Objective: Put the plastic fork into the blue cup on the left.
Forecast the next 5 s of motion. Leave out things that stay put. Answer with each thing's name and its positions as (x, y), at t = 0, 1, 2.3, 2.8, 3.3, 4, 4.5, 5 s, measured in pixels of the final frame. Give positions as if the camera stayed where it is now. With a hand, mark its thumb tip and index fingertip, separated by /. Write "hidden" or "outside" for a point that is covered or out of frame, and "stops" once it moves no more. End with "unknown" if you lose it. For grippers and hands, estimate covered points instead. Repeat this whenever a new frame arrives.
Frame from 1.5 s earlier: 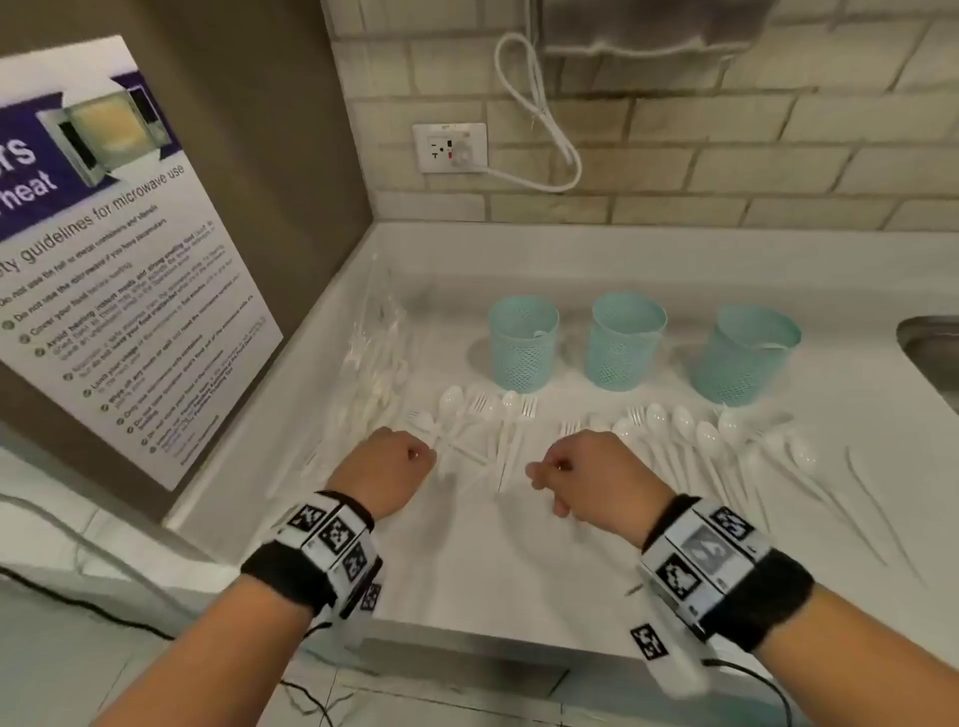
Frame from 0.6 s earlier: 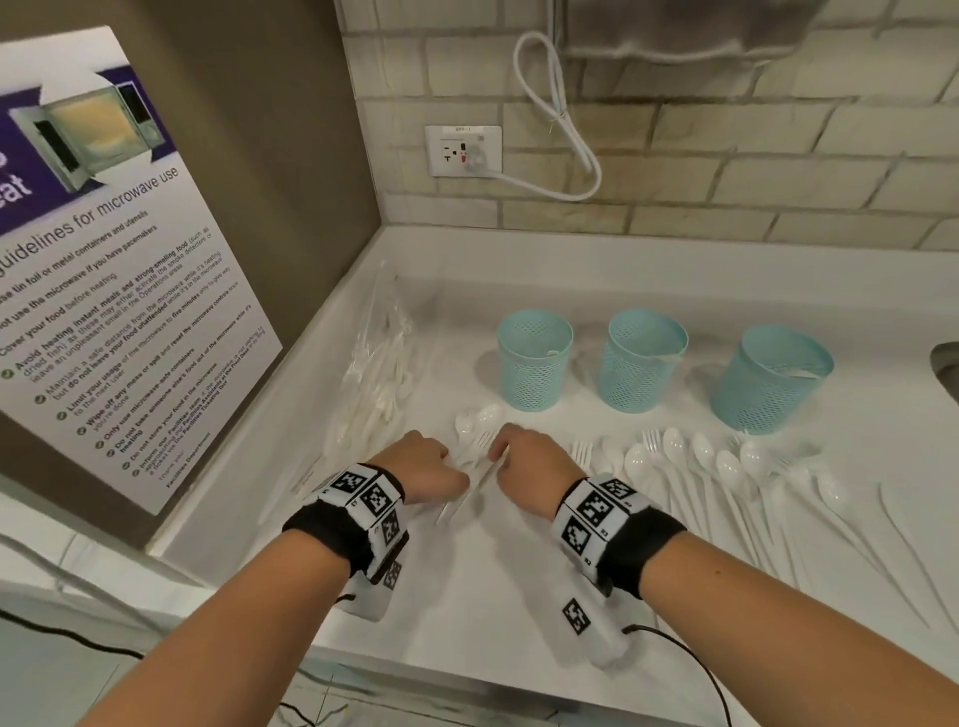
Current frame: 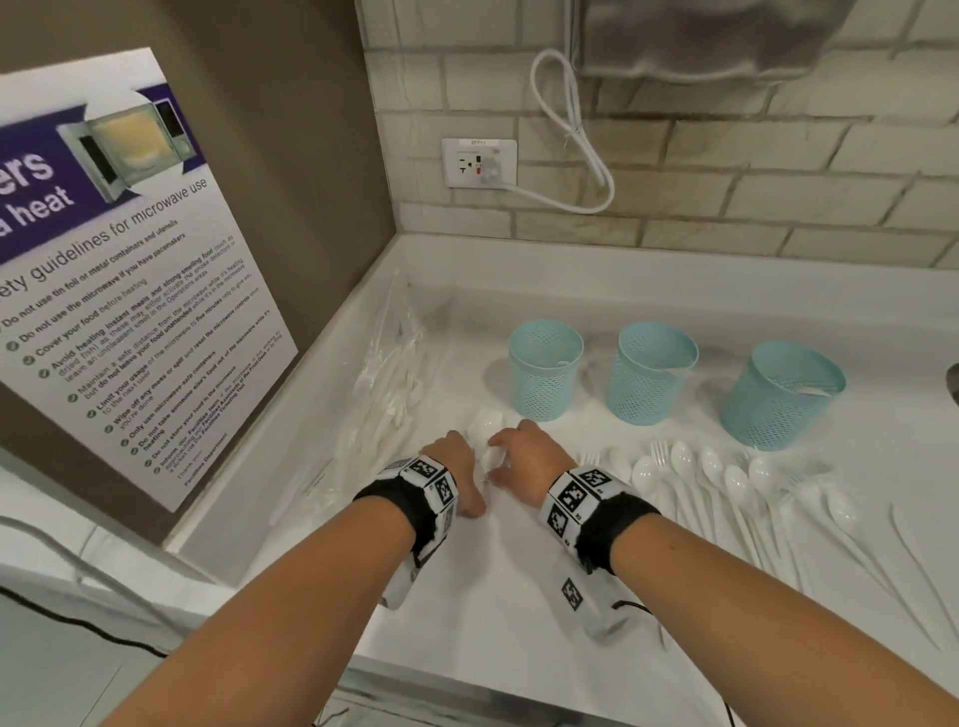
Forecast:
bunch of white plastic cutlery: (485, 447) (526, 411) (534, 370) (508, 342) (497, 303) (558, 293) (619, 285) (640, 280)
white plastic knife: hidden hidden (566, 363) (576, 299) (565, 336) hidden hidden hidden
bunch of white plastic forks: hidden hidden hidden hidden hidden (673, 273) (671, 282) (806, 235)
left hand: (471, 506)/(454, 460) (514, 447)/(513, 428) (557, 390)/(551, 380) (531, 352)/(538, 371) (518, 318)/(515, 323) (587, 313)/(572, 302) (634, 327)/(611, 307) (664, 295)/(646, 297)
right hand: (487, 473)/(490, 436) (531, 361)/(529, 352) (569, 323)/(569, 325) (615, 246)/(599, 244) (591, 313)/(569, 302) (687, 255)/(687, 250) (640, 282)/(662, 304) (843, 181)/(808, 196)

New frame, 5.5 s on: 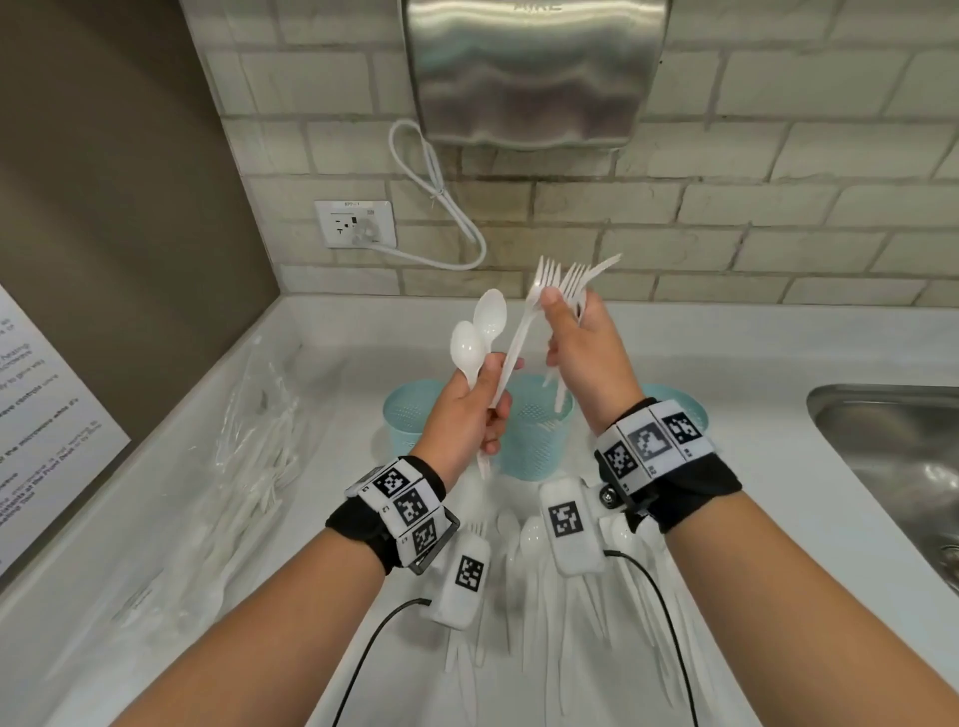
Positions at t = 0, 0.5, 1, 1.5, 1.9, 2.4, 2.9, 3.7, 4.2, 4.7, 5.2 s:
bunch of white plastic cutlery: (477, 348) (476, 347) (544, 369) (735, 310) (697, 367) (661, 422) stops
bunch of white plastic forks: (560, 307) (545, 359) (542, 386) (538, 419) stops
bunch of white plastic cutlery: (532, 592) (532, 592) (532, 592) (532, 592) (532, 592) (523, 598) (499, 576) (529, 555) (507, 542) (509, 538) (483, 464)
left hand: (497, 351)/(522, 365) (494, 365)/(496, 359) (542, 402)/(527, 383) (554, 450)/(550, 428) (502, 554)/(469, 519) (490, 596)/(435, 579) (506, 574)/(452, 581) (536, 601)/(489, 535) (488, 592)/(474, 549) (491, 560)/(474, 526) (517, 486)/(516, 445)
right hand: (548, 284)/(541, 291) (541, 341)/(547, 333) (523, 357)/(533, 336) (703, 319)/(694, 317) (660, 407)/(685, 378) (591, 593)/(585, 570) (552, 575)/(525, 562) (567, 559)/(535, 511) (548, 556)/(518, 505) (518, 550)/(517, 506) (498, 392)/(486, 373)

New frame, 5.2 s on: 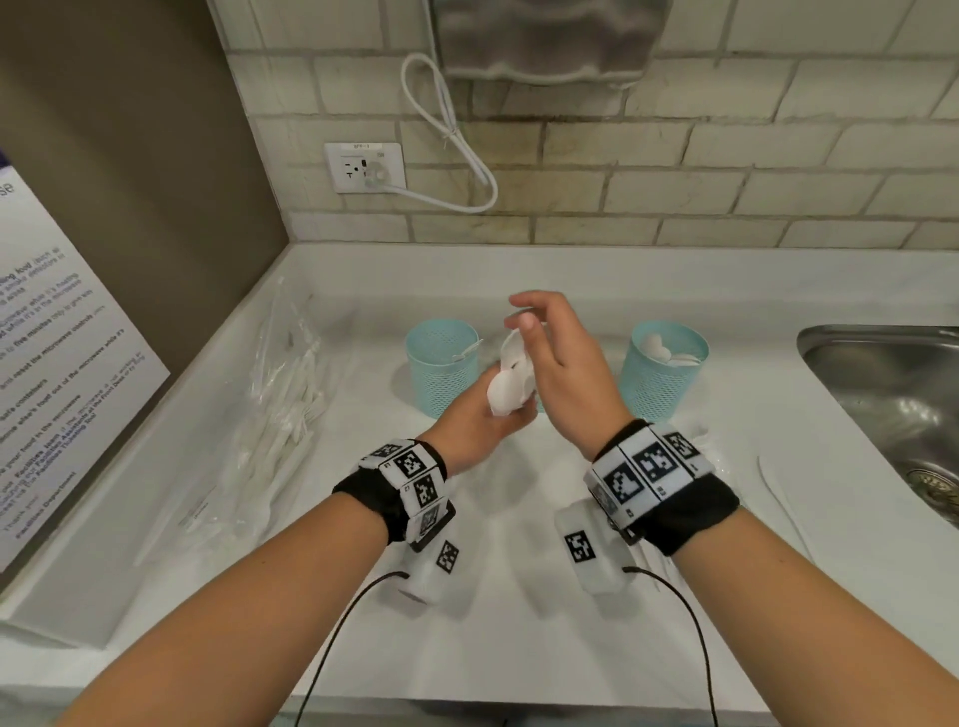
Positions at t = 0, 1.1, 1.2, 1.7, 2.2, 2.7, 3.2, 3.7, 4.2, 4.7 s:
bunch of white plastic cutlery: (509, 384) (453, 362) (449, 358) (425, 349) (413, 336) (365, 303) (392, 307) (395, 299) (368, 295) (406, 297)
pair of white plastic knives: hidden (492, 355) (490, 345) (467, 322) (456, 330) (477, 262) (473, 304) (470, 340) stops
bunch of white plastic forks: hidden hidden hidden hidden hidden hidden (425, 281) (487, 258) (523, 217) (474, 283)
left hand: (538, 405)/(536, 370) (495, 380)/(490, 381) (489, 374)/(483, 380) (457, 345)/(472, 365) (446, 334)/(464, 359) (396, 306)/(408, 316) (421, 312)/(446, 325) (422, 301)/(449, 307) (401, 296)/(428, 301) (434, 311)/(446, 317)
right hand: (526, 313)/(513, 298) (502, 318)/(500, 316) (491, 325)/(483, 308) (439, 321)/(460, 310) (445, 312)/(431, 310) (483, 222)/(474, 218) (417, 281)/(417, 280) (457, 243)/(468, 237) (498, 206)/(499, 213) (440, 275)/(442, 282)

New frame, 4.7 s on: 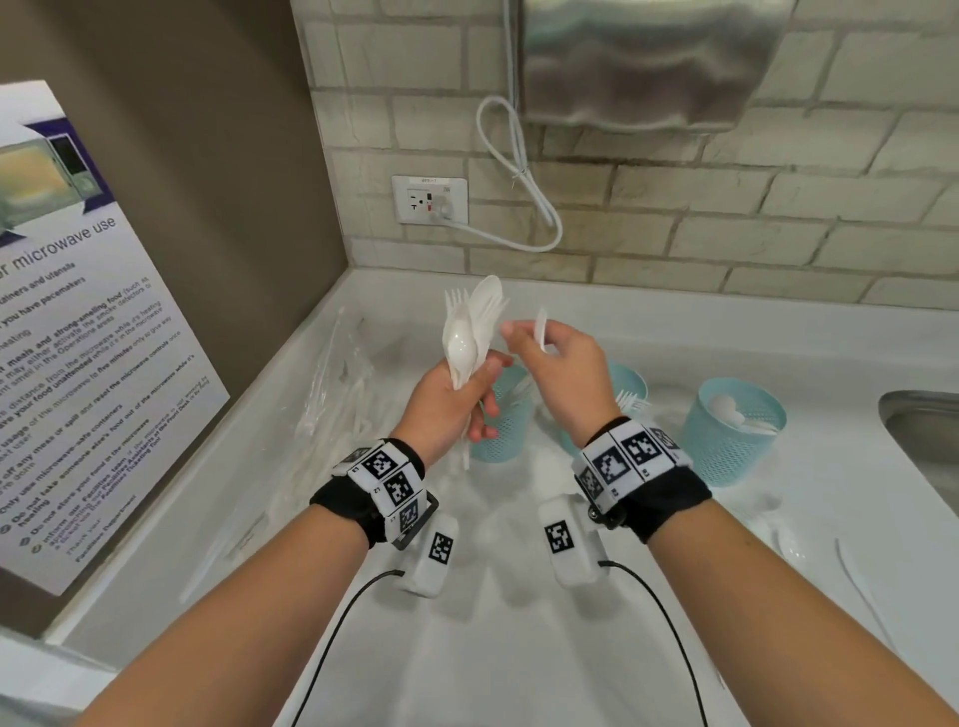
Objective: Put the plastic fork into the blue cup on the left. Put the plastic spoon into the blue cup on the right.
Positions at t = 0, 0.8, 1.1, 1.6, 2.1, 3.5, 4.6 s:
bunch of white plastic cutlery: (469, 342) (536, 351) (556, 361) (563, 339) (567, 338) (813, 364) (768, 411)
bunch of white plastic forks: (541, 333) (600, 284) (609, 295) (738, 209) (703, 277) (607, 379) (607, 379)
white plastic knife: (862, 591) hidden hidden hidden hidden hidden (914, 625)
left hand: (496, 358)/(507, 364) (549, 361)/(566, 361) (574, 370)/(589, 373) (576, 357)/(587, 358) (585, 357)/(589, 357) (747, 451)/(723, 411) (696, 552)/(655, 564)
right hand: (507, 324)/(507, 329) (570, 282)/(577, 283) (584, 306)/(599, 340) (729, 206)/(722, 206) (677, 268)/(651, 298) (778, 321)/(818, 347) (896, 584)/(906, 592)

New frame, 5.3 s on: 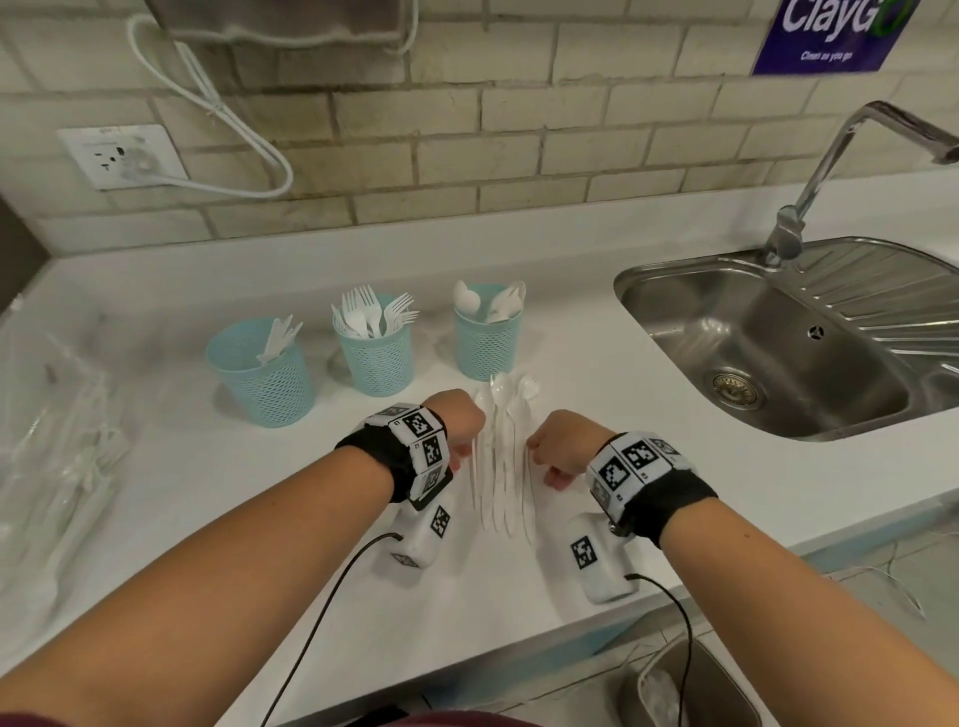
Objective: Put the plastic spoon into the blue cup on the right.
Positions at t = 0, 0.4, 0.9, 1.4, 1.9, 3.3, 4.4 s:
bunch of white plastic cutlery: (505, 453) (505, 451) (504, 452) (503, 453) (508, 422) (414, 355) (312, 346)
left hand: (476, 425)/(478, 438) (483, 443)/(477, 413) (472, 448)/(473, 416) (478, 435)/(463, 440) (531, 491)/(476, 428) (434, 386)/(424, 347) (357, 359)/(361, 350)
right hand: (539, 451)/(535, 449) (542, 391)/(518, 381) (581, 350)/(570, 347) (549, 435)/(514, 390) (519, 470)/(528, 409) (398, 332)/(417, 308) (330, 285)/(327, 296)

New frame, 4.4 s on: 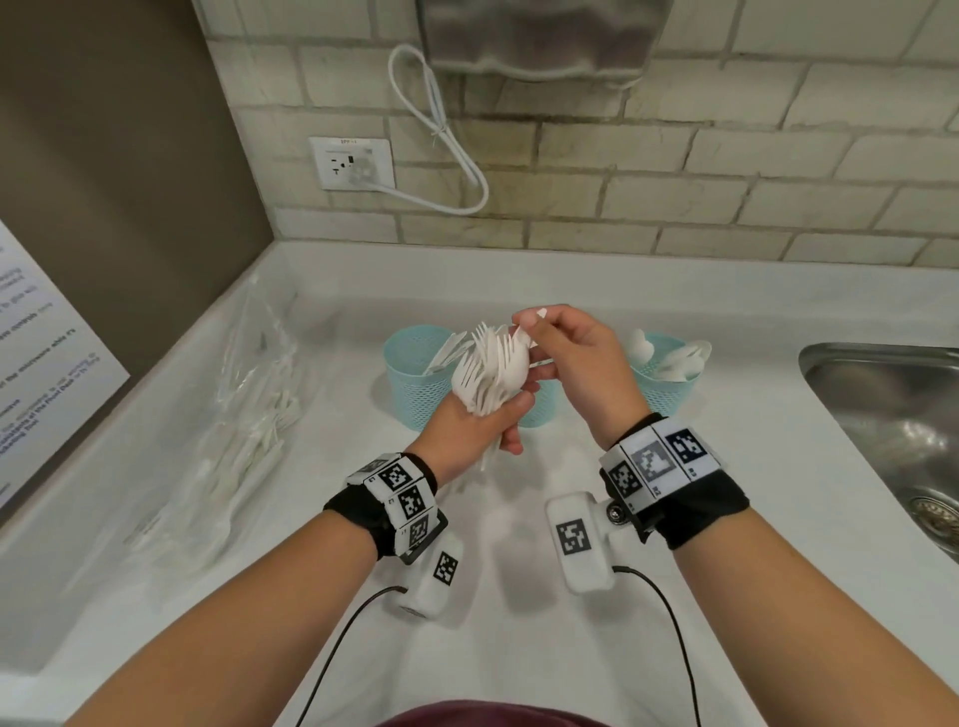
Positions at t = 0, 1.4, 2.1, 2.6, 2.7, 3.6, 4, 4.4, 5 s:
bunch of white plastic cutlery: (490, 372) (384, 320) (433, 323) (430, 301) (432, 298) (411, 299) (403, 302) (389, 303) (342, 302)
white plastic fork: hidden hidden (465, 306) (457, 330) (469, 320) (467, 282) (478, 275) (479, 267) (496, 213)
white plastic knife: hidden hidden hidden (473, 275) (475, 278) (438, 279) (443, 313) (435, 301) (445, 262)
left hand: (526, 392)/(528, 382) (429, 335)/(429, 342) (464, 344)/(462, 356) (441, 304)/(453, 342) (447, 301)/(471, 325) (434, 307)/(449, 318) (423, 310)/(448, 310) (414, 315)/(433, 313) (359, 313)/(366, 300)
right hand: (524, 316)/(515, 325) (375, 280)/(390, 259) (439, 294)/(463, 293) (465, 284)/(481, 280) (447, 309)/(481, 281) (439, 287)/(439, 277) (459, 280)/(459, 279) (446, 275)/(442, 272) (483, 209)/(475, 205)

